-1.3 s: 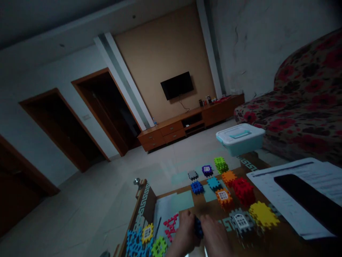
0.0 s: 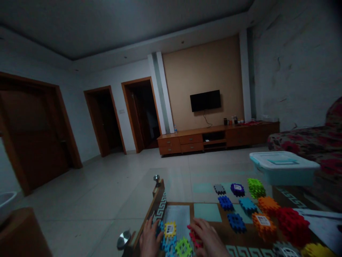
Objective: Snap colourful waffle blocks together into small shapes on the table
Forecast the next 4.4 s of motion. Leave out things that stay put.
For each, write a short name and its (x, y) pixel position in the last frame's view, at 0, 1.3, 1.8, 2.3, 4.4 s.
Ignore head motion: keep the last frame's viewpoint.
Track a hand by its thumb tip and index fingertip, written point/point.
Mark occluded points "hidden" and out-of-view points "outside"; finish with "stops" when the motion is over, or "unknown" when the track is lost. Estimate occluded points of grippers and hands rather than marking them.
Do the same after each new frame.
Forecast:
light blue waffle pieces: (167, 243) (171, 249) (178, 253) (181, 251) outside
red waffle pieces: (194, 238) (208, 226) stops
left hand: (158, 233)/(159, 222) (157, 249)/(156, 247) outside/(162, 250) (165, 255)/(171, 243) outside/(196, 255)
right hand: (201, 256)/(189, 227) outside/(186, 241) outside outside outside

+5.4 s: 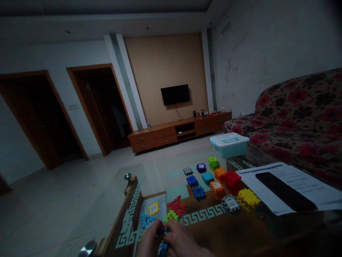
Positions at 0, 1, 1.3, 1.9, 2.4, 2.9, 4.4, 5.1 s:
light blue waffle pieces: (163, 243) (164, 250) (162, 247) (168, 238) (171, 236) (169, 232) (206, 209) (210, 210)
left hand: (163, 235)/(163, 237) (148, 249)/(153, 230) (157, 234)/(154, 223) (162, 255)/(167, 234) (165, 247)/(168, 231) (165, 239)/(166, 226) (201, 216)/(203, 209) (164, 229)/(169, 218)
right hand: (167, 254)/(162, 247) (165, 255)/(161, 250) (170, 254)/(162, 247) (173, 255)/(171, 232) (178, 233)/(171, 232) (177, 246)/(168, 228) (215, 198)/(207, 196) unknown

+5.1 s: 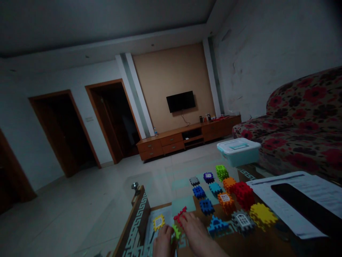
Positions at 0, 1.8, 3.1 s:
red waffle pieces: hidden (178, 247) outside
lime green square waffle block: (176, 231) (152, 241) (152, 241)
left hand: (170, 245)/(175, 232) outside outside

